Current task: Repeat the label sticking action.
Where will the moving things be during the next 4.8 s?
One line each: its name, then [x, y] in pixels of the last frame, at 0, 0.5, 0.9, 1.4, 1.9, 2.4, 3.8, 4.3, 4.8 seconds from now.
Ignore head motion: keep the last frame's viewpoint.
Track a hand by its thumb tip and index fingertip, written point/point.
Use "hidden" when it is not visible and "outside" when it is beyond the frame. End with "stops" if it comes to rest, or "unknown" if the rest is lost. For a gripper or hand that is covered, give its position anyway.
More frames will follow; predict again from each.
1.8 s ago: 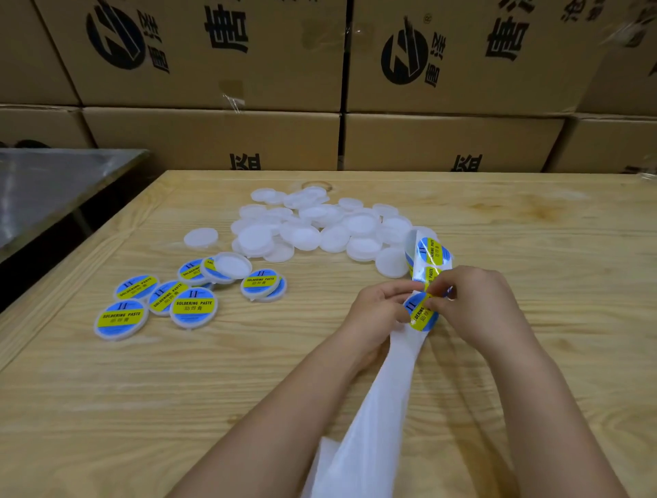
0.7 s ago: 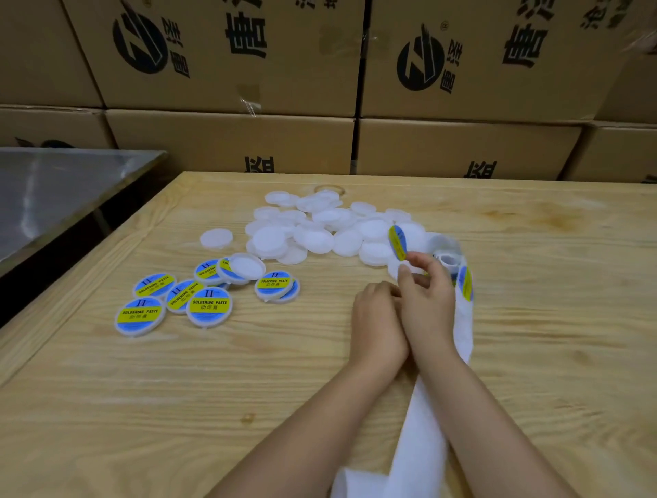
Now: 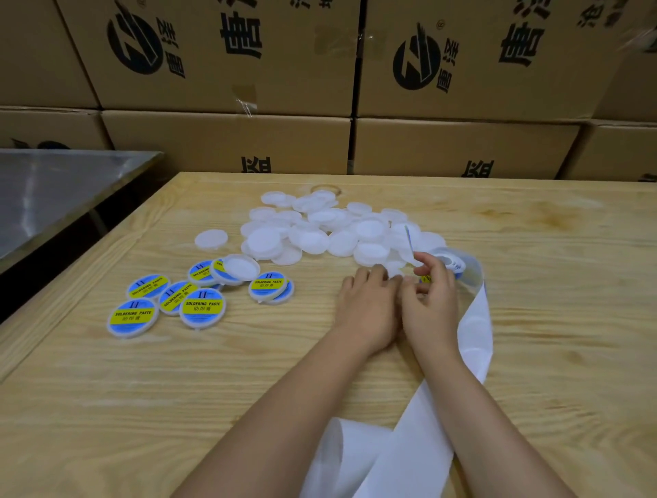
label roll with white backing strip: [448, 267] [448, 267] [448, 267] [448, 267] [448, 267] [448, 267] [448, 267] [448, 267] [435, 276]
white plastic disc: [394, 270] [361, 300] [353, 293] [357, 290] [361, 293] [360, 297] [353, 282] [292, 259] [273, 274]
round blue and yellow sticker: [410, 241] [380, 243] [386, 240] [393, 236] [363, 289] [361, 296] [354, 281] [292, 259] [273, 274]
left hand: [401, 298]/[399, 276] [373, 319]/[374, 272] [341, 287]/[348, 267] [340, 286]/[348, 281] [345, 282]/[353, 282] [347, 287]/[352, 289] [338, 276]/[343, 276] [276, 253]/[278, 256] [252, 270]/[255, 246]
right hand: [407, 278]/[411, 251] [374, 289]/[379, 252] [369, 288]/[385, 253] [375, 275]/[391, 253] [375, 280]/[374, 288] [370, 286]/[369, 294] [354, 285]/[366, 278] [259, 474]/[254, 424] [311, 394]/[294, 401]

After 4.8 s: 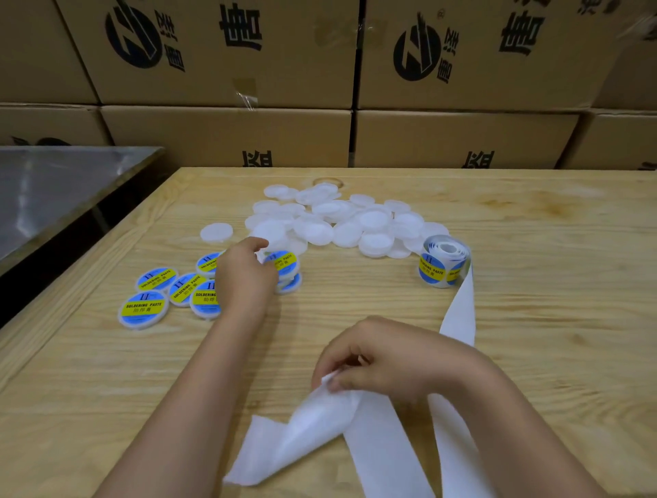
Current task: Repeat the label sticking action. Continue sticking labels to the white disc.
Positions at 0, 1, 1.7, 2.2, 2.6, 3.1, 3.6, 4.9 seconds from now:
label roll with white backing strip: [445, 260] [442, 263] [438, 251] [442, 247] [437, 242] [437, 249] [436, 249] [430, 241]
round blue and yellow sticker: hidden hidden [465, 297] [448, 304] [424, 289] [419, 291] [429, 287] [406, 238]
left hand: [260, 261]/[261, 238] [466, 344]/[459, 332] [470, 360]/[471, 358] [439, 339]/[452, 297] [384, 324]/[422, 260] [406, 303]/[420, 271] [395, 282]/[418, 279] [385, 271]/[380, 260]
right hand: [324, 378]/[307, 385] [455, 252]/[436, 251] [449, 230]/[450, 250] [466, 236]/[456, 225] [424, 274]/[431, 263] [413, 284]/[428, 283] [440, 282]/[443, 287] [422, 248]/[423, 251]

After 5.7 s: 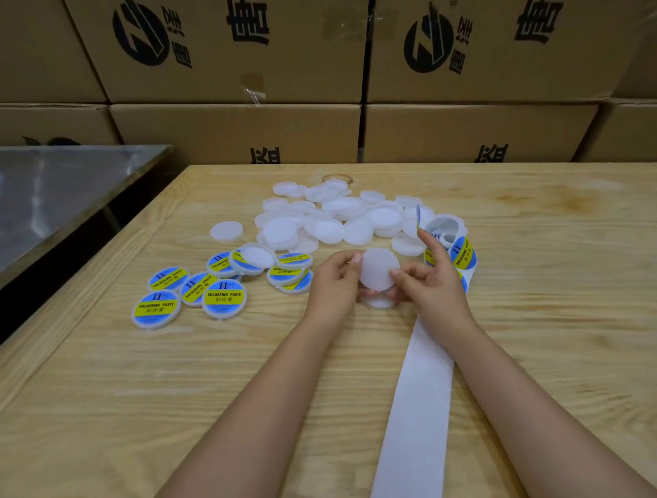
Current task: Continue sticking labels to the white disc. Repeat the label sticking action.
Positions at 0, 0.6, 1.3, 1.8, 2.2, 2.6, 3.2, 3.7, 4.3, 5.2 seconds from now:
label roll with white backing strip: [445, 236] [445, 236] [445, 236] [445, 236] [445, 236] [445, 236] [445, 236] [445, 236] [448, 249] [450, 250]
white plastic disc: [379, 269] [372, 265] [382, 271] [379, 275] [379, 273] [392, 280] [374, 268] [290, 261] [269, 307] [269, 307]
round blue and yellow sticker: [417, 221] [394, 259] [383, 270] [379, 275] [379, 273] [392, 280] [374, 268] [290, 261] [269, 307] [269, 307]
round blue and yellow sticker: hidden hidden hidden hidden hidden hidden hidden hidden [450, 279] [442, 310]
left hand: [356, 258]/[366, 256] [357, 262]/[365, 262] [364, 268]/[371, 268] [366, 270]/[370, 273] [364, 270]/[369, 272] [374, 279]/[377, 278] [353, 259]/[363, 260] [267, 260]/[274, 231] [415, 314]/[423, 305] [426, 339]/[429, 333]
right hand: [390, 273]/[414, 229] [409, 260]/[400, 259] [394, 266]/[394, 272] [385, 270]/[393, 275] [387, 268]/[400, 244] [382, 262]/[407, 273] [379, 272]/[391, 271] [413, 259]/[409, 245] [471, 257]/[456, 249] [448, 248]/[433, 246]

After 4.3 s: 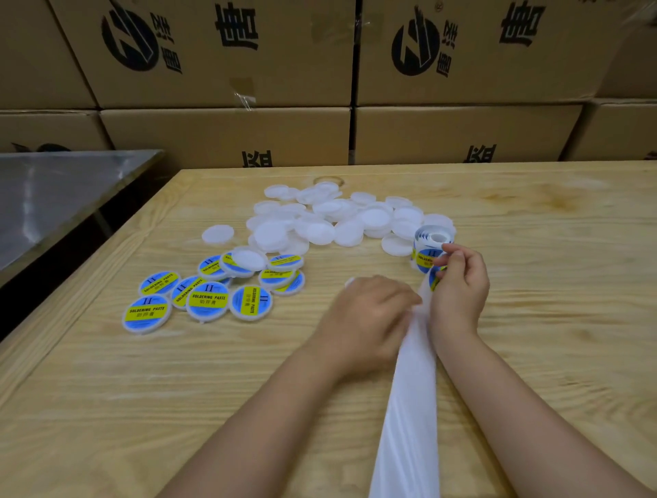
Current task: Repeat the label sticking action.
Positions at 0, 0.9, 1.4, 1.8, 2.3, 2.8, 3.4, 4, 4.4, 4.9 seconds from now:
round blue and yellow sticker: [436, 277] [430, 308] [419, 296] [419, 298] [422, 298] [422, 300] [420, 301] [417, 248] [390, 253] [387, 229]
left hand: [403, 313]/[411, 304] [414, 337]/[417, 331] [410, 323]/[409, 321] [410, 324]/[406, 322] [409, 323]/[413, 317] [408, 323]/[411, 320] [409, 324]/[417, 315] [414, 322]/[419, 316] [396, 296]/[394, 300] [365, 304]/[365, 258]
right hand: [457, 256]/[442, 248] [435, 247]/[421, 246] [423, 298]/[434, 293] [418, 292]/[425, 284] [419, 294]/[429, 283] [426, 293]/[438, 303] [421, 286]/[436, 296] [436, 227]/[428, 246] [400, 256]/[400, 257] [385, 268]/[390, 238]

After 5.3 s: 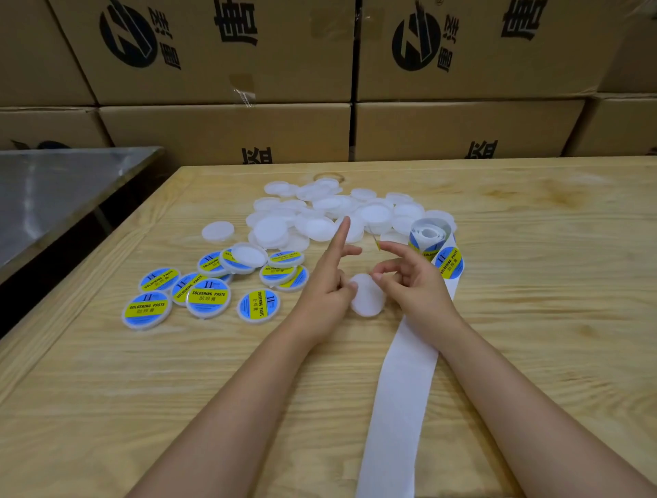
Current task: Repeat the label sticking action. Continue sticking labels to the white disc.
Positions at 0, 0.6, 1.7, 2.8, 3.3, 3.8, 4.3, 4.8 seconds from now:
white plastic disc: [365, 295] [376, 267] [373, 272] [370, 271] [378, 276] [358, 273] [274, 257] [266, 285]
round blue and yellow sticker: [378, 242] [403, 232] [374, 270] [370, 271] [378, 276] [358, 273] [274, 257] [266, 285]
left hand: [352, 287]/[350, 220] [352, 262]/[367, 255] [355, 263]/[360, 264] [354, 263]/[358, 265] [359, 270]/[360, 271] [342, 253]/[349, 254] [250, 248]/[254, 230] [358, 269]/[365, 261]
right hand: [374, 274]/[378, 241] [385, 265]/[402, 236] [385, 264]/[389, 270] [380, 265]/[401, 226] [365, 265]/[385, 269] [374, 269]/[373, 271] [415, 260]/[412, 259] [425, 258]/[424, 283]

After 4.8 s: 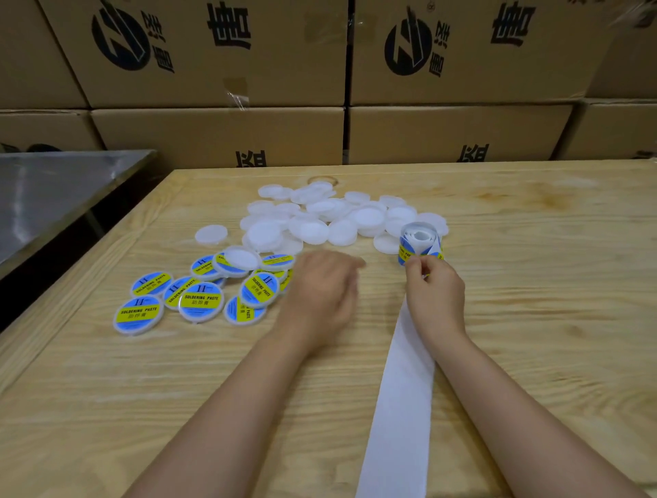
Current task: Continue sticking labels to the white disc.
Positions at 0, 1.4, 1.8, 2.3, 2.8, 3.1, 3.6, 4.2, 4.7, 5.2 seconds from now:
white plastic disc: [312, 230] [312, 230] [312, 230] [312, 230] [312, 230] [312, 230] [310, 230] [344, 254] [361, 270] [352, 268]
round blue and yellow sticker: hidden [406, 293] [410, 292] [407, 294] [413, 294] [379, 252] [382, 253] [387, 225] [393, 237] [375, 253]
left hand: [350, 272]/[358, 264] [402, 316]/[398, 301] [393, 316]/[400, 298] [395, 316]/[397, 304] [395, 313]/[398, 302] [383, 305]/[398, 302] [340, 260]/[319, 244] [330, 255]/[333, 225] [348, 262]/[359, 267] [341, 271]/[353, 264]
right hand: [418, 261]/[416, 285] [403, 287]/[412, 278] [406, 289]/[415, 278] [415, 277]/[418, 282] [419, 243]/[424, 288] [387, 254]/[390, 254] [393, 253]/[392, 254] [382, 258]/[390, 233] [377, 263]/[387, 234] [389, 251]/[386, 250]

